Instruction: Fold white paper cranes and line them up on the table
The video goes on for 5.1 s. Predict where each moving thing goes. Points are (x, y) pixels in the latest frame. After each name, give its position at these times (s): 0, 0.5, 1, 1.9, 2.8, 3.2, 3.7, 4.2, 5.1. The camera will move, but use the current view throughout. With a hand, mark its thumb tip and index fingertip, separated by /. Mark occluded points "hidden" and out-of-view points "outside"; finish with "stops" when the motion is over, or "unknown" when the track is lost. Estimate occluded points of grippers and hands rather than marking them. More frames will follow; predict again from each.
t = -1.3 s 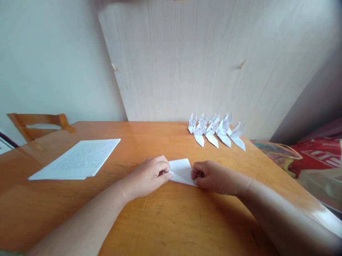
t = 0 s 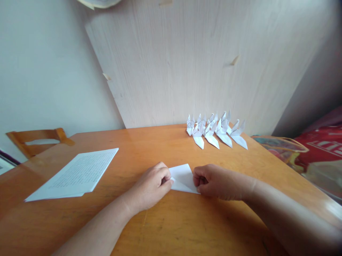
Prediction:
left hand: (172, 180)/(168, 185) (172, 179)/(169, 184) (172, 179)/(169, 184) (172, 178)/(169, 183) (172, 179)/(170, 184) (172, 178)/(169, 184) (171, 179)/(169, 178) (171, 180)/(172, 182) (172, 183)/(178, 187)
right hand: (206, 191)/(200, 190) (206, 191)/(201, 190) (206, 191)/(201, 190) (207, 191)/(201, 190) (193, 190)/(199, 189) (196, 191)/(200, 189) stops

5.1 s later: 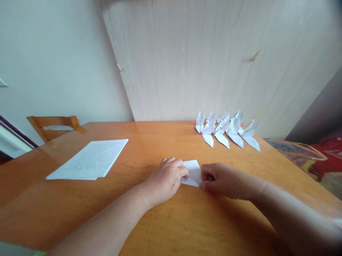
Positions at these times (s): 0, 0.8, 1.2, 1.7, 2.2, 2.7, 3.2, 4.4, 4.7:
left hand: (180, 176)/(187, 181) (194, 183)/(187, 177) (195, 182)/(187, 177) (195, 181)/(188, 177) (195, 182)/(188, 177) (194, 182)/(188, 177) (194, 181)/(187, 176) (177, 179)/(188, 176) (174, 179)/(188, 176)
right hand: (206, 187)/(208, 186) (205, 187)/(209, 186) (203, 186)/(209, 185) (199, 185)/(208, 183) (200, 187)/(205, 183) (207, 188)/(207, 183) (214, 189)/(208, 182) (199, 188)/(200, 185) (198, 188)/(200, 187)

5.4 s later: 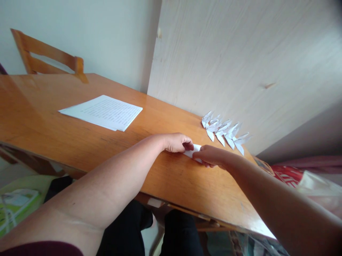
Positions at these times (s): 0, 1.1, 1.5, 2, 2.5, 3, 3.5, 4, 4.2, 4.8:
right hand: (194, 159)/(200, 162) (185, 153)/(199, 162) (185, 153)/(199, 163) (184, 153)/(199, 163) (186, 153)/(200, 163) (192, 157)/(201, 162) (197, 161)/(205, 163) (204, 165)/(209, 165) (207, 166)/(211, 166) (209, 168)/(212, 165)

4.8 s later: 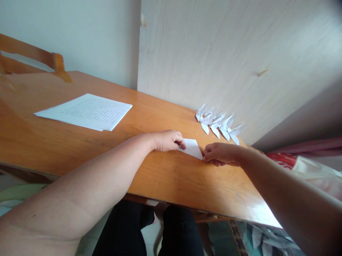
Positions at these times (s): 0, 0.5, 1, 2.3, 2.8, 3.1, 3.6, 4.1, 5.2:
partly folded white origami paper: (192, 149) (192, 148) (190, 146) (186, 145) (186, 149) (186, 149) (186, 148) (186, 149) (191, 151)
left hand: (175, 147)/(184, 151) (178, 149)/(185, 151) (176, 143)/(183, 148) (181, 148)/(183, 143) (181, 148)/(185, 145) (176, 153)/(184, 147) (175, 155)/(183, 149) (176, 157)/(182, 151) (186, 161)/(190, 158)
right hand: (204, 162)/(207, 159) (207, 156)/(209, 157) (205, 154)/(206, 157) (200, 150)/(193, 146) (199, 155)/(195, 157) (200, 156)/(193, 155) (199, 153)/(195, 154) (195, 145)/(195, 152) (196, 149)/(199, 152)

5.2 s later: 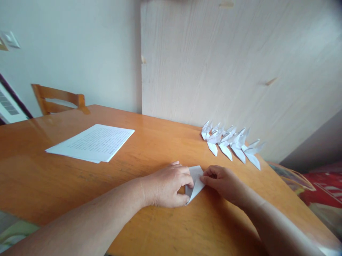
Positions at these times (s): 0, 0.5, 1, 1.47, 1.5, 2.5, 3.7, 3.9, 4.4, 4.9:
left hand: (187, 199)/(193, 194) (186, 199)/(193, 189) (186, 199)/(200, 188) stops
right hand: (202, 178)/(206, 182) (202, 178)/(206, 181) (201, 178)/(205, 181) (201, 177)/(205, 180) (201, 177)/(205, 180) (212, 213)/(194, 197) (214, 220)/(192, 201) (216, 223)/(194, 202) (217, 227)/(195, 201) (213, 225)/(194, 202)

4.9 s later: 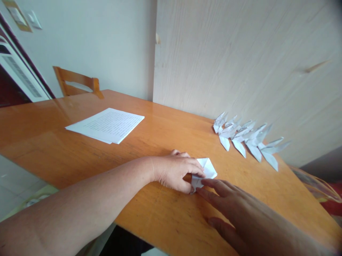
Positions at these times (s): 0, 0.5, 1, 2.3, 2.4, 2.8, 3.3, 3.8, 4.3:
right hand: (217, 216)/(200, 191) (216, 218)/(199, 191) (204, 228)/(196, 192) (206, 198)/(202, 199) (214, 182)/(213, 192) (206, 185)/(211, 186) (210, 182)/(215, 183) (214, 177)/(220, 178) (217, 174)/(222, 177)

